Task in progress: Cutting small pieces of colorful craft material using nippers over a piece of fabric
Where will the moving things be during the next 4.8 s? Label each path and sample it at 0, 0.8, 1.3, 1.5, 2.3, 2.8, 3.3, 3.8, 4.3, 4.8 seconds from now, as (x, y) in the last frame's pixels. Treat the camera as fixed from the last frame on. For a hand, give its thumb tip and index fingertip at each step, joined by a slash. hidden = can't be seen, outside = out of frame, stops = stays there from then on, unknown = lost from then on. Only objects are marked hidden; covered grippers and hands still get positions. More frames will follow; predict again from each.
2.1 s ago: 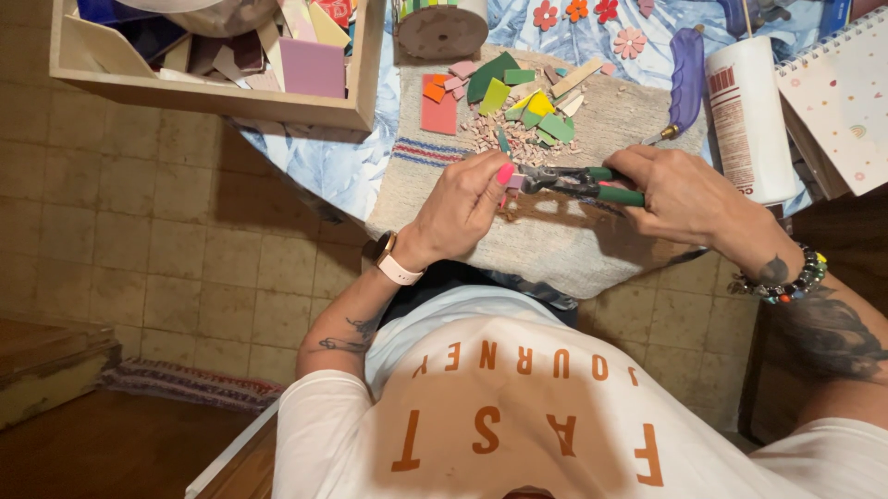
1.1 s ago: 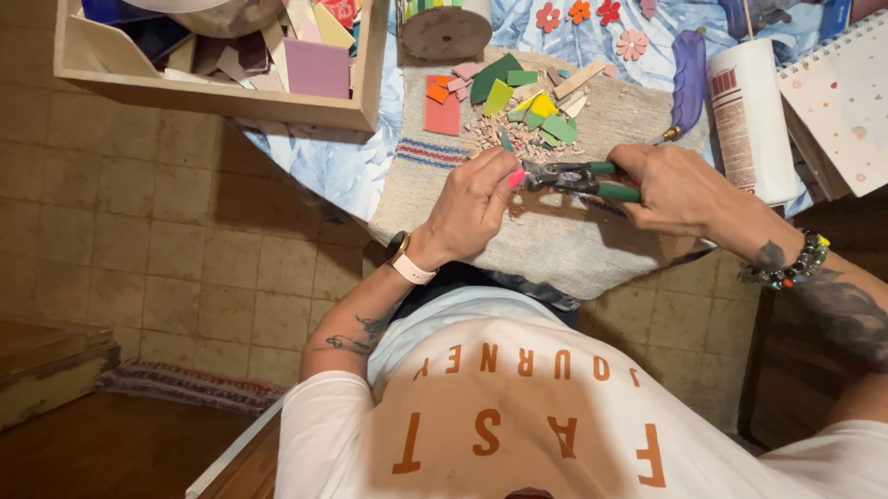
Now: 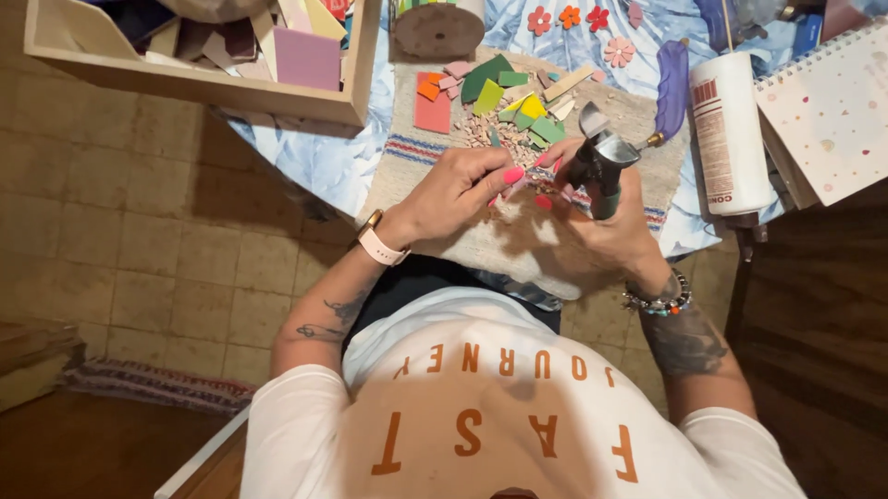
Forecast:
green-handled nippers: (601, 161) (584, 172) (566, 182) (557, 190) stops
small pink-lilac tile piece: (530, 175) (520, 186) (506, 168) (503, 171) (492, 175) stops
left hand: (518, 168)/(506, 194) (514, 173)/(507, 199) (489, 162)/(495, 182) (488, 160)/(494, 177) (479, 164)/(496, 170) (482, 165)/(496, 172) (484, 165)/(500, 171) stops
right hand: (543, 197)/(559, 193) (522, 195)/(538, 175) (596, 217)/(594, 177) (587, 219)/(584, 183) (576, 217)/(580, 192) (573, 217)/(572, 185) stops

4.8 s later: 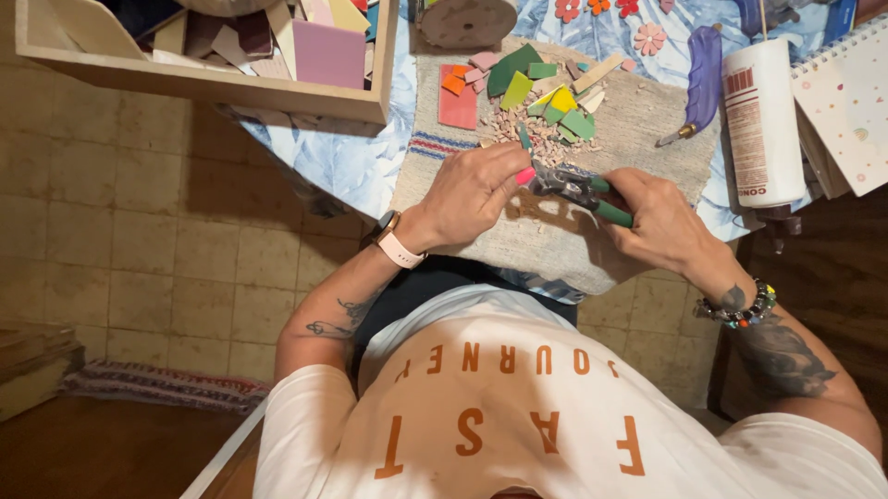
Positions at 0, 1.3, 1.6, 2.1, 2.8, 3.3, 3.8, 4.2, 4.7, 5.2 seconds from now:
green-handled nippers: (579, 189) (625, 180) (623, 179) (614, 172) (574, 192) stops
small pink-lilac tile piece: (531, 180) (550, 183) (548, 189) (551, 186) (536, 169) (533, 172) stops
left hand: (520, 173)/(539, 171) (537, 176)/(553, 200) (533, 184)/(528, 218) (545, 184)/(530, 211) (531, 160)/(522, 175) (525, 164)/(522, 181) (528, 168)/(526, 180) stops
right hand: (599, 218)/(598, 186) (534, 196)/(573, 191) (545, 195)/(575, 194) (590, 196)/(593, 173) (598, 226)/(596, 181) (598, 217)/(602, 194) (598, 214)/(603, 195) (594, 219)/(600, 199) stops

